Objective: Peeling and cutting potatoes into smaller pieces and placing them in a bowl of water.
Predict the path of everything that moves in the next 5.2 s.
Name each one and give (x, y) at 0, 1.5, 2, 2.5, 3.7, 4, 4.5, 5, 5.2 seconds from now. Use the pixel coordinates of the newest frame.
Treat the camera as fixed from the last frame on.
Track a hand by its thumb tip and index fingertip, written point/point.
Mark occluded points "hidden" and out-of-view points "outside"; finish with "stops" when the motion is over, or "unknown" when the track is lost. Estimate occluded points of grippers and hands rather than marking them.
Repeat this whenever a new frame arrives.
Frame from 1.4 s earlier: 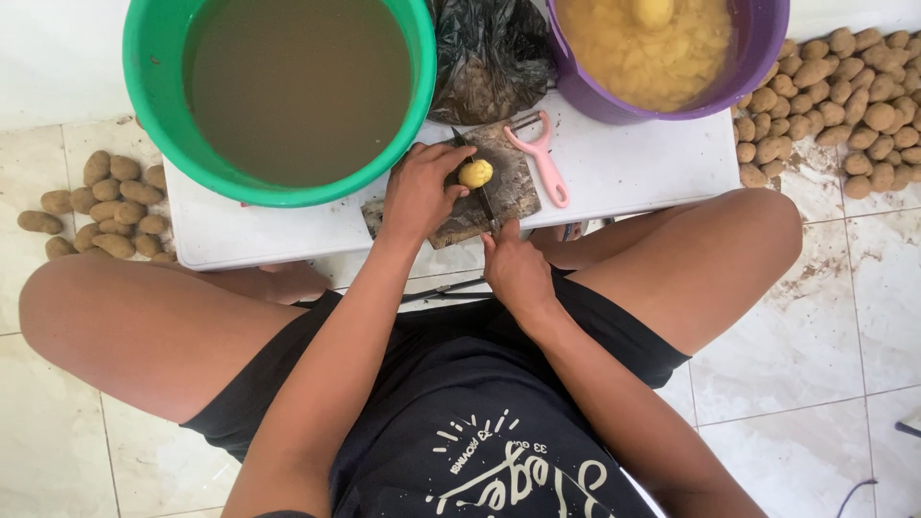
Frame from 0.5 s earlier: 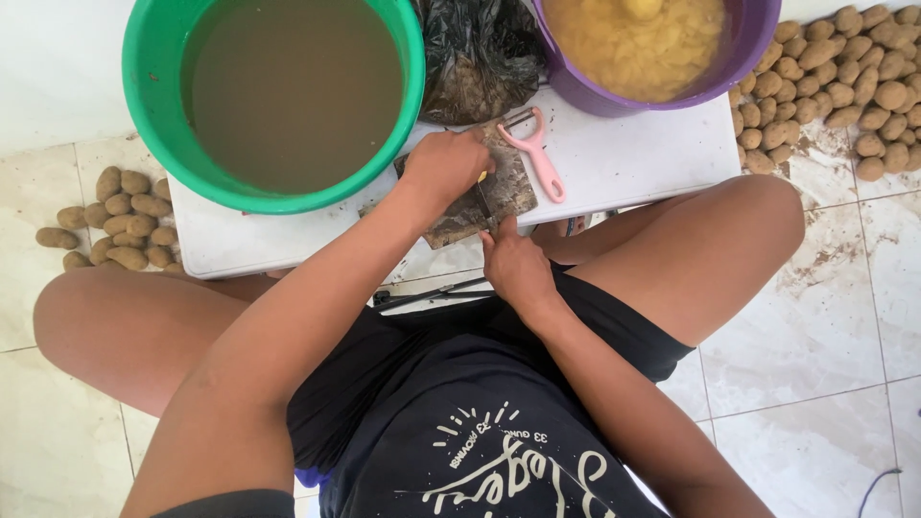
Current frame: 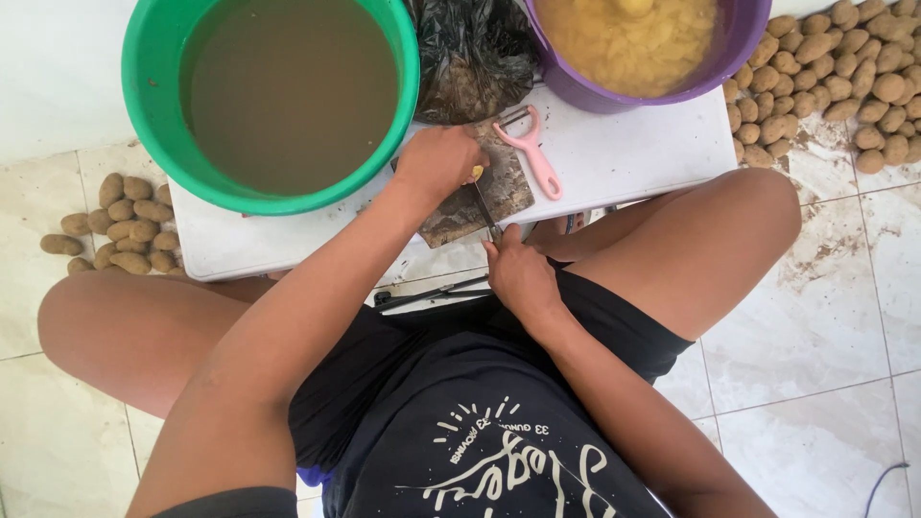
kitchen knife: (485, 210) (533, 214) (533, 210) (527, 189) (527, 168) (530, 163) (533, 168) stops
rounded peeled potato half: (473, 173) (458, 165) (436, 168) (411, 171) stops
small peeled potato wedge: hidden hidden hidden hidden hidden hidden (488, 149) (467, 185) (469, 184)
left hand: (471, 173)/(475, 167) (449, 171)/(461, 158) (452, 151)/(454, 155) (419, 233)/(393, 199) (460, 175)/(462, 161) (465, 142)/(460, 151) (484, 151)/(482, 147) (463, 199)/(463, 185) (466, 191)/(465, 181)
right hand: (489, 243)/(512, 245) (558, 253)/(564, 284) (555, 252)/(563, 282) (526, 241)/(541, 248) (527, 220)/(540, 204) (532, 223)/(542, 211) (533, 222)/(540, 214) (527, 221)/(539, 222) (529, 223)/(540, 226)

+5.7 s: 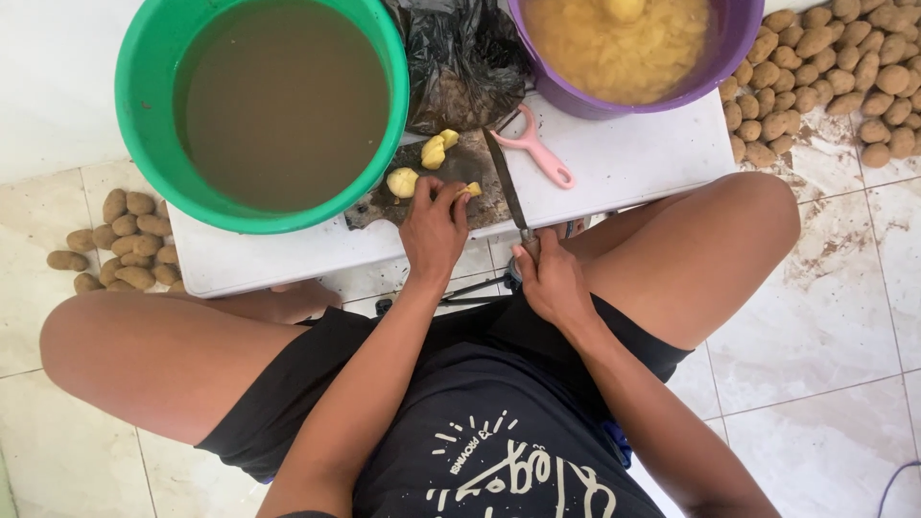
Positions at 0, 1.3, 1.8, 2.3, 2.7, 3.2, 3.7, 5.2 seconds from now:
kitchen knife: (511, 196) (490, 215) (492, 218) (493, 220) (494, 219) (494, 221) (498, 214) (497, 227)
right hand: (519, 250)/(534, 246) (502, 265)/(526, 254) (504, 265)/(526, 254) (503, 260)/(525, 256) (506, 262)/(527, 266) (506, 268)/(529, 270) (514, 260)/(528, 260) (512, 278)/(537, 278)

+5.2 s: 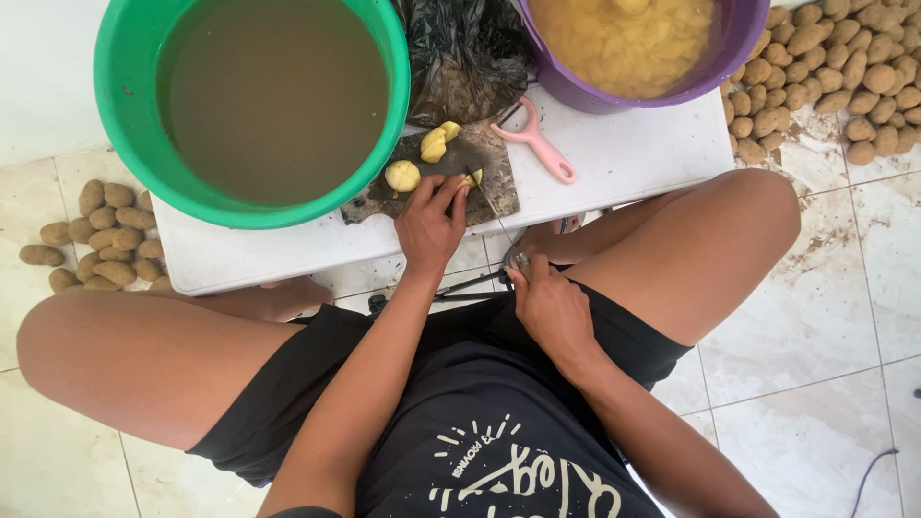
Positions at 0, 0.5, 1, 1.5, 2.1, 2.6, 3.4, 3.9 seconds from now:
left hand: (465, 185)/(465, 178) (467, 186)/(464, 177) (465, 187)/(463, 177) (466, 186)/(465, 176) (466, 191)/(462, 182) (464, 189)/(461, 178) (463, 194)/(461, 180) (499, 202)/(492, 191)
right hand: (512, 270)/(536, 270) (511, 254)/(530, 252) (508, 261)/(529, 254) (506, 256)/(528, 254) (514, 264)/(534, 257) (510, 263)/(532, 254) (512, 259)/(529, 250) (536, 268)/(539, 236)

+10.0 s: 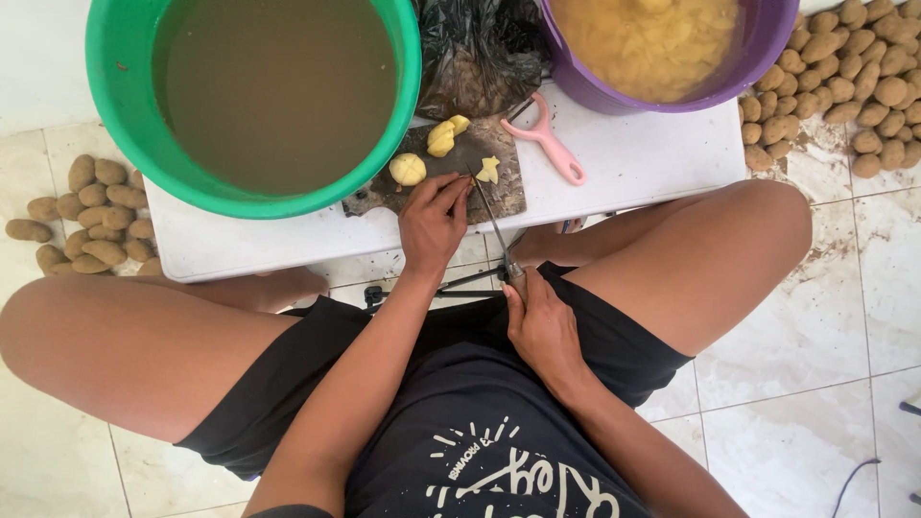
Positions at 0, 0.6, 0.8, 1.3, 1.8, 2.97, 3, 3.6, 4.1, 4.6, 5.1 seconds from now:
right hand: (506, 286)/(527, 268) (512, 289)/(529, 274) (515, 298)/(534, 285) (506, 294)/(524, 278) (501, 275)/(521, 261) (505, 291)/(526, 274) (505, 290)/(525, 273) (512, 284)/(531, 270) (505, 286)/(523, 268) (502, 278)/(522, 261) (515, 278)/(532, 264)

